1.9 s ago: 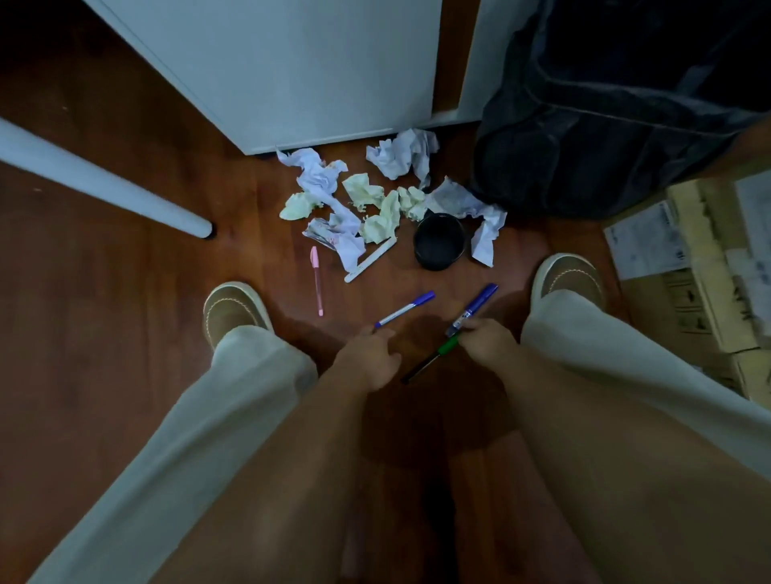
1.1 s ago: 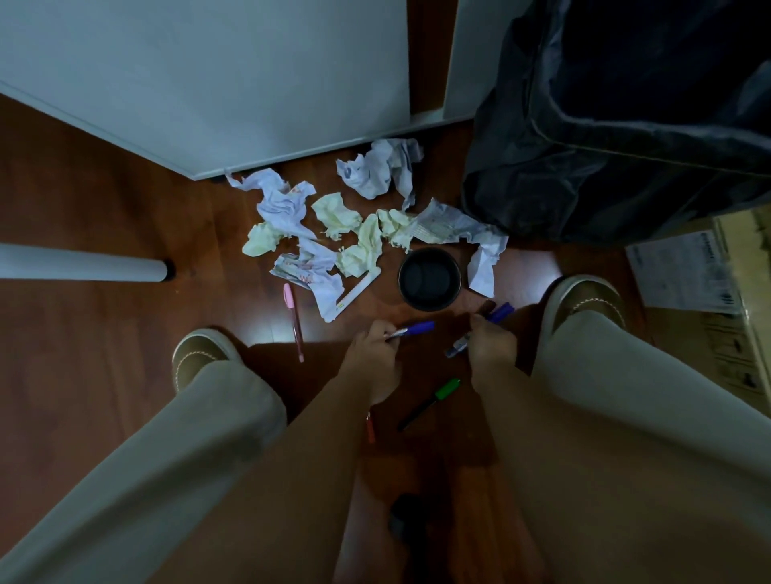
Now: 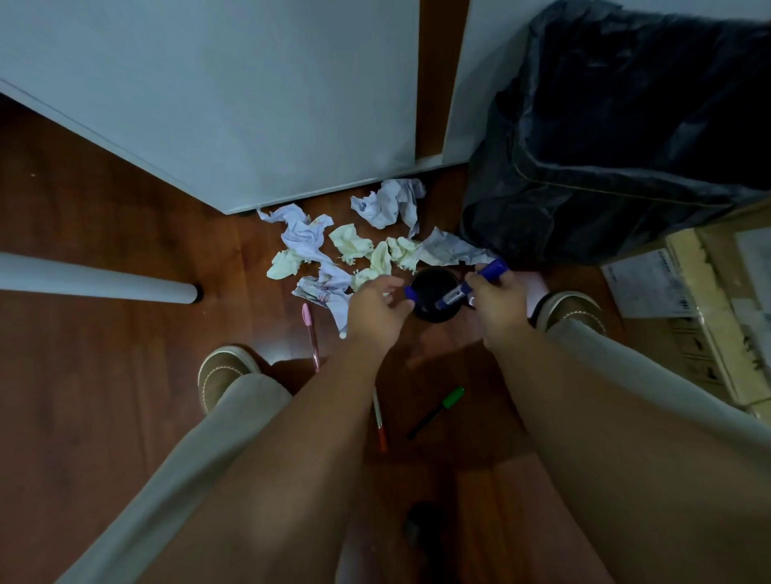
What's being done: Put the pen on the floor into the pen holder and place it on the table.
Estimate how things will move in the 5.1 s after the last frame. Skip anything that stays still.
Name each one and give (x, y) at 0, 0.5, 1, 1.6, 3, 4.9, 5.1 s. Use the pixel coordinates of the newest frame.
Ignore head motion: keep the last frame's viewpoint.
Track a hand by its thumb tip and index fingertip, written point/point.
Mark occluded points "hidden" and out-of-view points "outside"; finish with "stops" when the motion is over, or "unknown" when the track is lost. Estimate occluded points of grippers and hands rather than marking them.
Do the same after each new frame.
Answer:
thick blue marker: (472, 283) (437, 287) (437, 287) (437, 287) (437, 287) (448, 283) (448, 284)
pink pen: (311, 335) (306, 320) (313, 325) (340, 318) (436, 280) stops
white highlighter pen: (365, 311) (365, 311) (357, 329) (382, 322) (450, 303) (442, 308) (441, 313)
white pen with red cap: (378, 420) (378, 420) (378, 420) (378, 420) (373, 387) (433, 289) (434, 290)
black pen with green cap: (436, 413) (436, 413) (436, 413) (436, 413) (432, 416) (446, 314) (439, 317)
left hand: (410, 303)/(404, 288) (326, 337)/(327, 329) (317, 343)/(324, 333) (332, 311)/(322, 293) (384, 403)/(379, 380) (413, 301)/(409, 292) (420, 303)/(421, 281)

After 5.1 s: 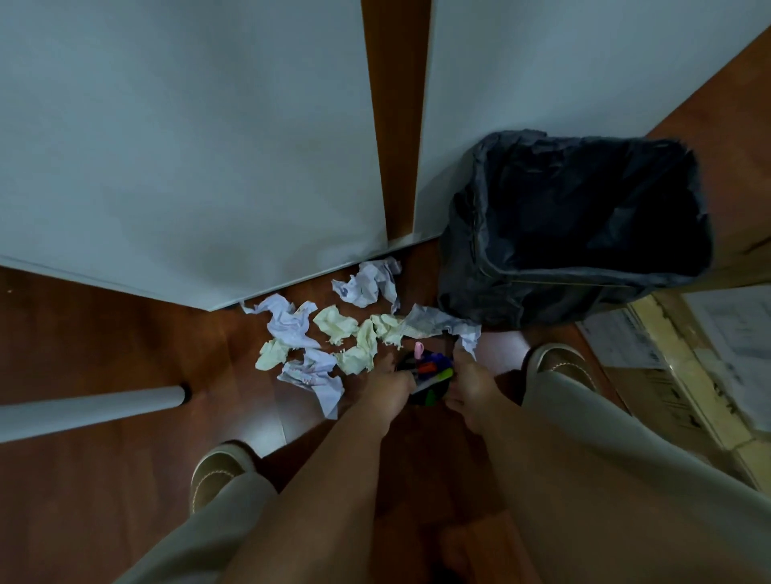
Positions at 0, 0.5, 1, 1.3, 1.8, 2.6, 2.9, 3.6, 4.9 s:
black mesh pen holder: (425, 378) (369, 420) outside hidden hidden hidden hidden hidden hidden
thick blue marker: (435, 362) (369, 383) hidden hidden hidden hidden hidden hidden hidden
pink pen: (418, 353) (355, 349) (32, 562) hidden hidden hidden hidden hidden hidden
white highlighter pen: (431, 382) (402, 363) (324, 472) hidden hidden hidden hidden hidden hidden
white pen with red cap: (422, 370) (335, 416) hidden hidden hidden hidden hidden hidden hidden
black pen with green cap: (430, 395) (339, 444) hidden hidden hidden hidden hidden hidden hidden
left hand: (410, 387)/(408, 360) (321, 428)/(344, 387) outside unknown
right hand: (461, 346)/(443, 364) (423, 378)/(397, 377) outside unknown

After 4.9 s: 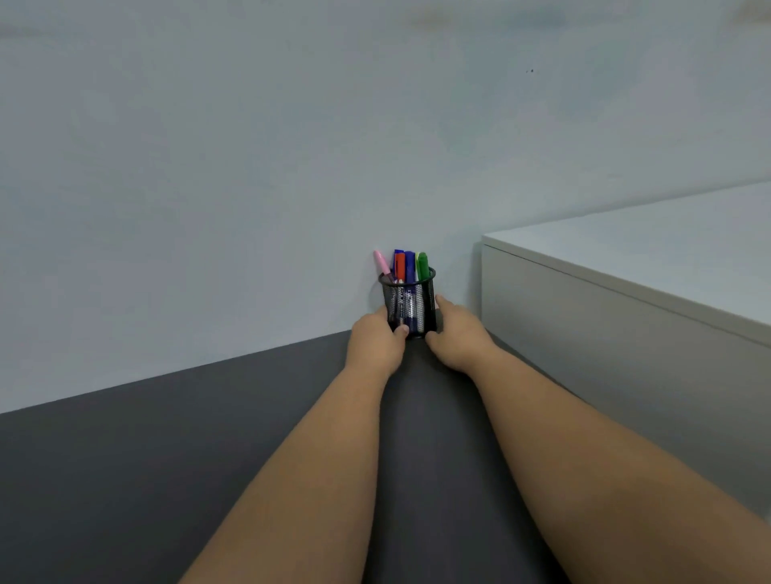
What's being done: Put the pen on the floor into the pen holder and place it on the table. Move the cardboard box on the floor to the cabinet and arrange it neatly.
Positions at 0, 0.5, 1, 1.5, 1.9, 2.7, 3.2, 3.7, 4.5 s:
thick blue marker: (410, 283) (424, 292) hidden hidden hidden hidden hidden hidden hidden
left hand: (404, 327)/(398, 316) (426, 414)/(420, 390) outside unknown
right hand: (432, 335)/(434, 305) (497, 408)/(467, 385) outside unknown

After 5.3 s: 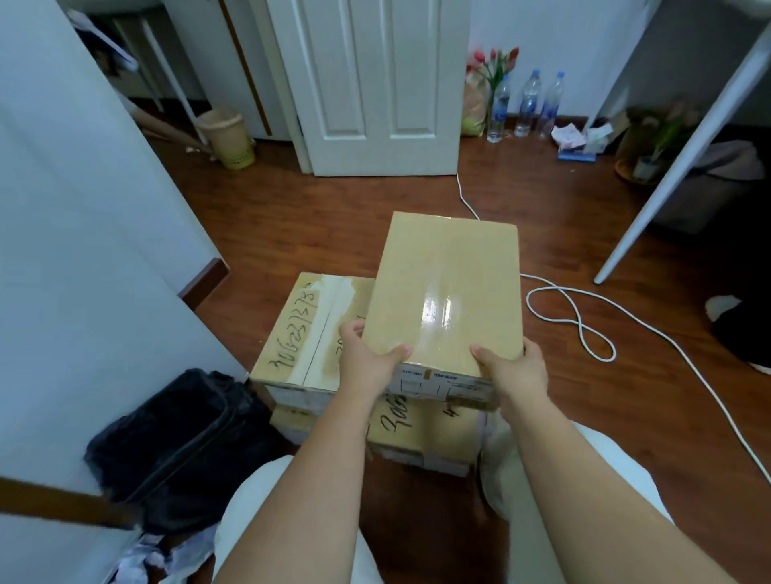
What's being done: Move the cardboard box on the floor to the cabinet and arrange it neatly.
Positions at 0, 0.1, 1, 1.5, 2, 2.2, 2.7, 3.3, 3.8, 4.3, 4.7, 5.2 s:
plain-topped cardboard box: (446, 301) (442, 285) hidden hidden hidden hidden hidden hidden hidden hidden hidden hidden
left hand: (409, 346)/(368, 324) (401, 336)/(355, 308) unknown

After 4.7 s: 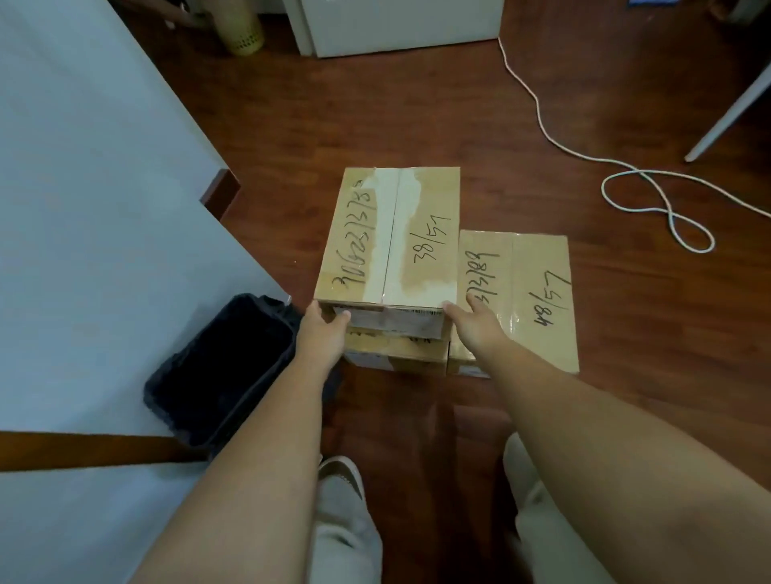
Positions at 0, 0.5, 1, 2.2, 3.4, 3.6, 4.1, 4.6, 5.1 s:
cardboard box marked 38/57: (392, 247) (392, 249) (378, 219) hidden hidden hidden hidden hidden hidden
cardboard box marked 54/57: (395, 353) (395, 353) (395, 353) (395, 353) (395, 353) (395, 353) (395, 353) (395, 353) (400, 289)
left hand: (346, 309)/(323, 296) (339, 277)/(298, 276) (328, 243)/(295, 228) unknown
right hand: (446, 299)/(471, 292) (427, 288)/(442, 281) (439, 235)/(448, 222) unknown

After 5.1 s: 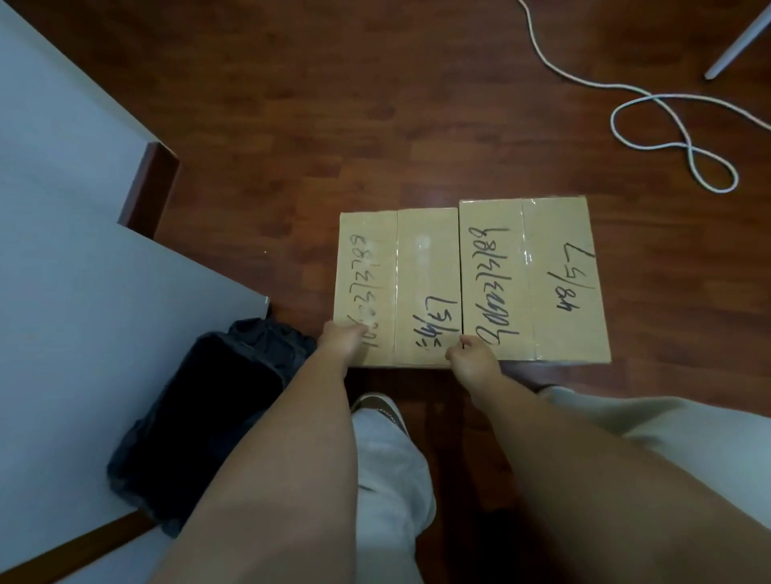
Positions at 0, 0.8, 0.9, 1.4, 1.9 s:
cardboard box marked 54/57: (399, 289) (394, 291) (392, 293) (392, 278) (304, 75)
left hand: (370, 324)/(346, 325) (374, 339)/(323, 337) (375, 339)/(324, 336) (367, 281)/(319, 276) (252, 169)/(136, 139)
right hand: (449, 350)/(461, 338) (422, 339)/(447, 333) (421, 344)/(446, 339) (418, 295)/(461, 293) (387, 165)/(466, 104)

